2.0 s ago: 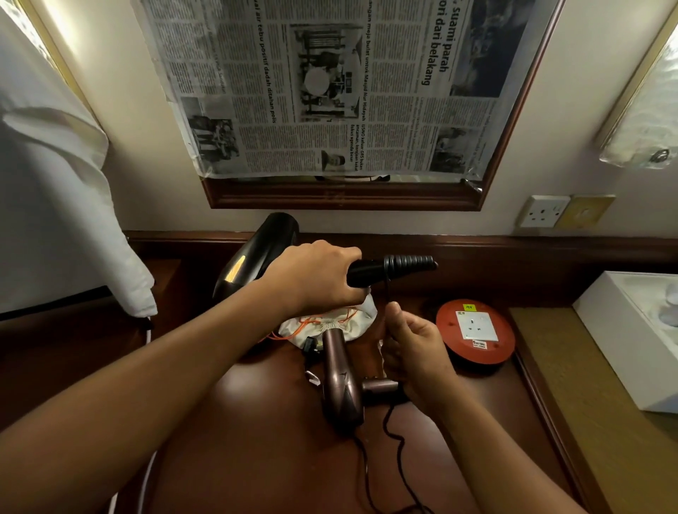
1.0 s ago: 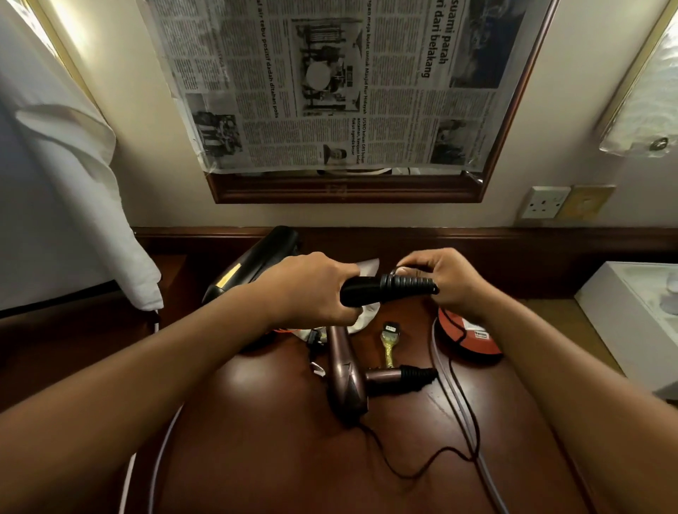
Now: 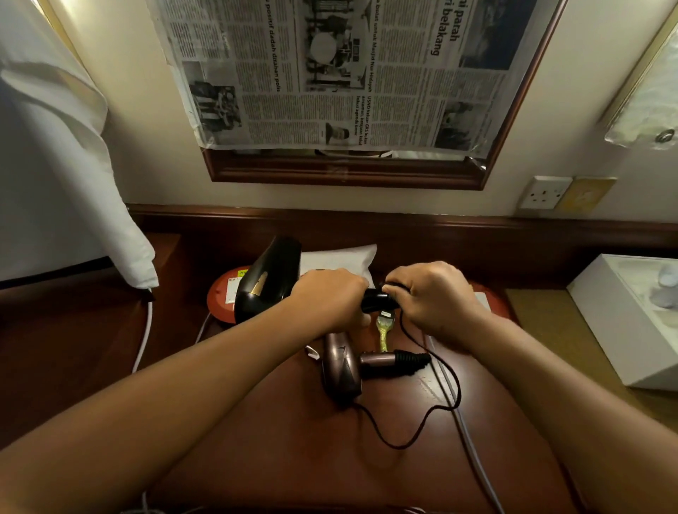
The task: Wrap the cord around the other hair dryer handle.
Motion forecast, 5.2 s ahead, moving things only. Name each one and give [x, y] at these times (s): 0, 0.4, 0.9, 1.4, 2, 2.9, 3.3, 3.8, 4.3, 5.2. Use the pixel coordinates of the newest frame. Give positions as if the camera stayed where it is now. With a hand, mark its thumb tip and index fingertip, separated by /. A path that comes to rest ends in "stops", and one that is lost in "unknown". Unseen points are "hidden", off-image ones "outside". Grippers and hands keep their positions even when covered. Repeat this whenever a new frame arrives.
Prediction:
black hair dryer: [270, 281] [275, 279] [279, 273] [275, 277] [282, 285] [333, 275] [319, 317] [298, 319] [267, 316] [278, 306]
black hair dryer cord with plug: [394, 286] [394, 297] [394, 308] [395, 301] [400, 316] [419, 334] [414, 330] [388, 327] [354, 317] [371, 313]
left hand: [368, 314]/[358, 296] [377, 302]/[361, 289] [384, 300]/[368, 288] [382, 310]/[372, 298] [378, 338]/[373, 320] [377, 318]/[371, 288] [311, 280]/[304, 268] [300, 295]/[286, 263] [262, 292]/[249, 264] [263, 278]/[255, 255]
right hand: [383, 284]/[386, 289] [406, 318]/[392, 297] [388, 319]/[379, 344] [391, 309]/[386, 321] [397, 306]/[396, 319] [400, 350]/[410, 330] [398, 350]/[403, 323] [375, 340]/[378, 317] [359, 320]/[344, 311] [371, 326]/[360, 351]

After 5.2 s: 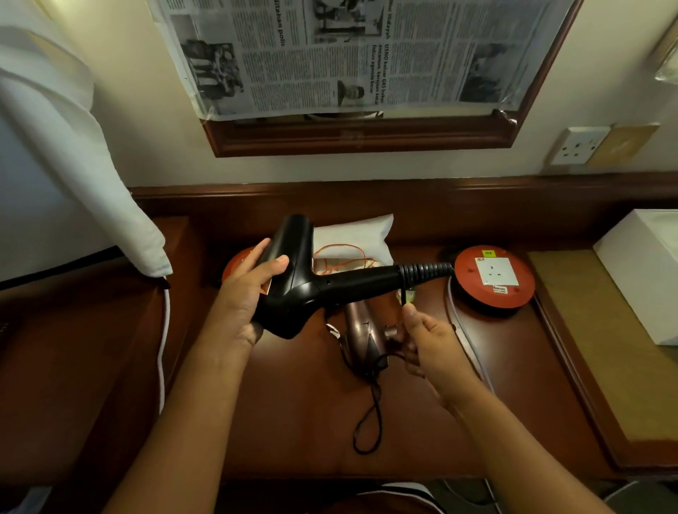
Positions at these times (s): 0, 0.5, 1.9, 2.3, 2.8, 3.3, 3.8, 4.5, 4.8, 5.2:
black hair dryer: [304, 289] [324, 291] [312, 305] [316, 307] [319, 303] [327, 288] [330, 285] [340, 290] [338, 295] [331, 301]
black hair dryer cord with plug: [405, 291] [419, 287] [396, 288] [408, 287] [416, 293] [424, 289] [427, 284] [434, 282] [432, 289] [431, 289]
left hand: [287, 261]/[275, 237] [312, 261]/[301, 239] [305, 276]/[301, 245] [310, 278]/[296, 245] [306, 270]/[286, 239] [307, 259]/[286, 231] [309, 252]/[293, 232] [318, 258]/[318, 240] [317, 260]/[321, 239] [312, 268]/[316, 246]
right hand: [406, 306]/[395, 331] [413, 304]/[410, 315] [398, 278]/[392, 277] [414, 281]/[407, 279] [430, 299]/[415, 306] [427, 311]/[421, 313] [427, 299]/[416, 326] [426, 294]/[413, 320] [427, 299]/[419, 301] [436, 300]/[428, 301]

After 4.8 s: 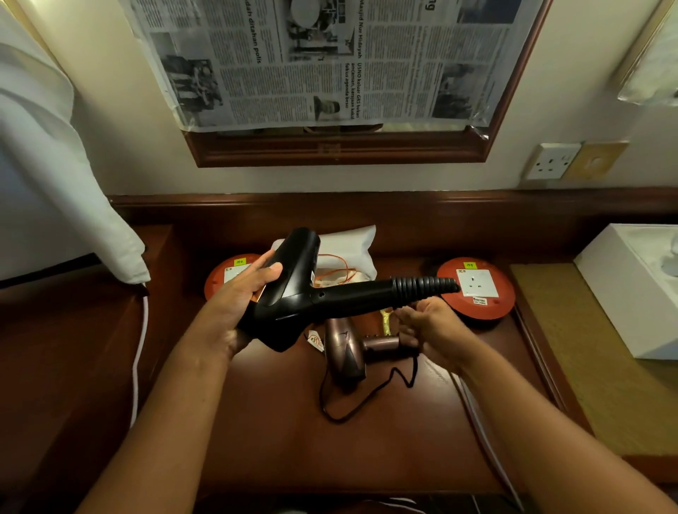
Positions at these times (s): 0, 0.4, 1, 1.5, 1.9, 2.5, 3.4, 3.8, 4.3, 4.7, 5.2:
black hair dryer: [304, 302] [297, 308] [301, 309] [297, 305] [294, 293] [295, 291] [288, 298] [281, 304] [279, 306] [281, 299] [273, 288]
black hair dryer cord with plug: [399, 298] [398, 298] [395, 284] [389, 296] [387, 289] [381, 288] [379, 290] [378, 293] [367, 278] [362, 270] [358, 274]
left hand: [282, 267]/[289, 247] [277, 275]/[285, 253] [296, 283]/[284, 240] [288, 273]/[273, 234] [279, 267]/[256, 231] [274, 265]/[254, 238] [269, 272]/[266, 248] [259, 277]/[263, 249] [270, 280]/[262, 246] [275, 268]/[254, 236] [260, 259]/[232, 229]
right hand: [395, 308]/[387, 310] [403, 309]/[394, 310] [398, 276]/[392, 274] [388, 290]/[384, 296] [393, 301]/[382, 272] [381, 308]/[371, 340] [374, 297]/[376, 329] [392, 300]/[389, 305] [371, 269]/[365, 266] [363, 266]/[356, 263] [370, 277]/[351, 268]

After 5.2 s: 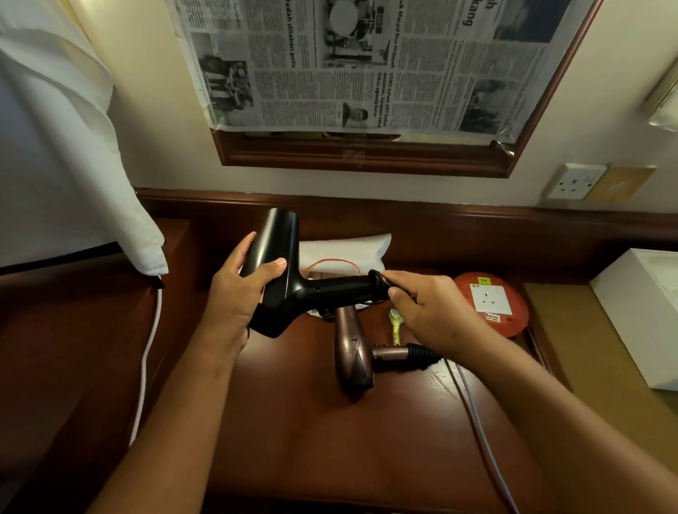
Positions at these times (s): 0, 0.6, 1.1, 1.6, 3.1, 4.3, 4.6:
black hair dryer: [293, 290] [282, 292] [272, 278] [267, 275] [286, 229] [316, 237] [317, 244]
black hair dryer cord with plug: [380, 282] [360, 286] [351, 266] [353, 270] [359, 211] [402, 238] [405, 252]
left hand: [283, 260]/[257, 228] [262, 264]/[239, 243] [249, 252]/[241, 234] [255, 244]/[257, 229] [283, 204]/[265, 169] [314, 208]/[286, 174] [309, 214]/[286, 189]
right hand: [393, 286]/[373, 275] [363, 309]/[350, 314] [350, 278]/[369, 306] [369, 279]/[367, 280] [356, 194]/[350, 193] [408, 241]/[400, 221] [404, 276]/[396, 248]

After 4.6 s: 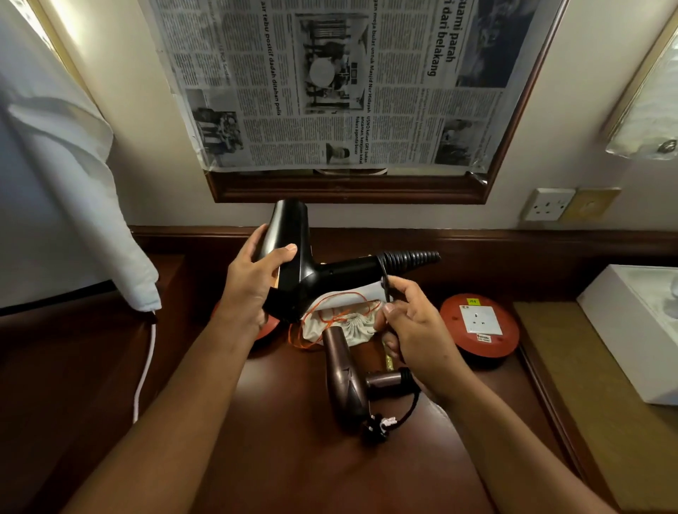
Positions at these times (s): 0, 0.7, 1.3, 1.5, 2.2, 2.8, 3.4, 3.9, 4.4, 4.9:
black hair dryer: [303, 276] [303, 290] [302, 312] [305, 319] [320, 319] [318, 308] [318, 298] [318, 293] [319, 301] [317, 314]
black hair dryer cord with plug: [385, 281] [384, 294] [390, 313] [396, 323] [400, 317] [395, 311] [393, 311] [399, 305] [402, 310] [400, 320]
left hand: [295, 248]/[273, 225] [290, 262]/[287, 241] [297, 279]/[305, 253] [296, 285]/[312, 260] [318, 287]/[312, 249] [316, 273]/[304, 267] [311, 266]/[300, 262] [311, 258]/[309, 261] [310, 265]/[319, 275] [311, 276]/[322, 292]
right hand: [385, 303]/[376, 278] [390, 312]/[375, 327] [404, 335]/[403, 339] [407, 329]/[409, 329] [405, 286]/[401, 284] [390, 306]/[403, 318] [396, 346]/[379, 331] [397, 328]/[389, 351] [397, 322]/[385, 342] [401, 319]/[396, 317]

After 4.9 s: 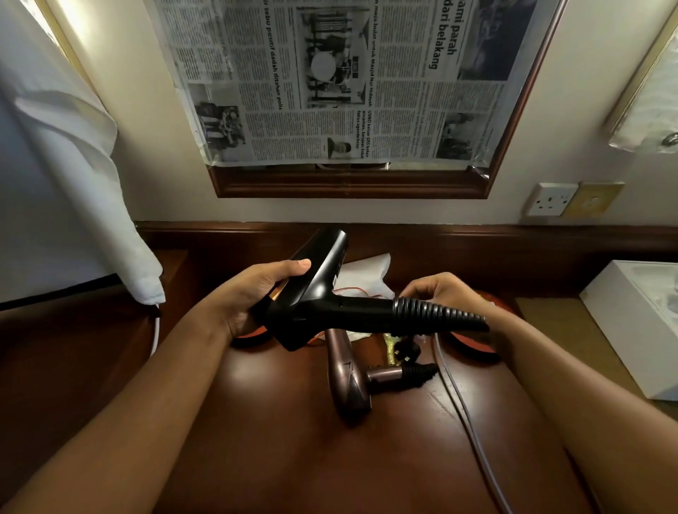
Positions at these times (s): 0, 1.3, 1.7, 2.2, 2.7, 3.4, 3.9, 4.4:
black hair dryer: [318, 305] [320, 300] [323, 288] [321, 287] [320, 287] [322, 287] [313, 302] [314, 317]
black hair dryer cord with plug: [400, 312] [393, 293] [397, 293] [395, 296] [391, 300] [392, 298] [393, 310] [390, 330]
left hand: [311, 268]/[322, 283] [319, 265]/[319, 248] [322, 249]/[308, 230] [321, 256]/[304, 240] [310, 254]/[298, 246] [312, 251]/[305, 253] [301, 263]/[316, 276] [300, 278]/[315, 292]
right hand: [402, 311]/[397, 308] [394, 271]/[407, 256] [389, 272]/[407, 274] [399, 303]/[398, 309] [398, 333]/[384, 313] [390, 323]/[382, 346] [391, 322]/[406, 355] [399, 326]/[391, 327]

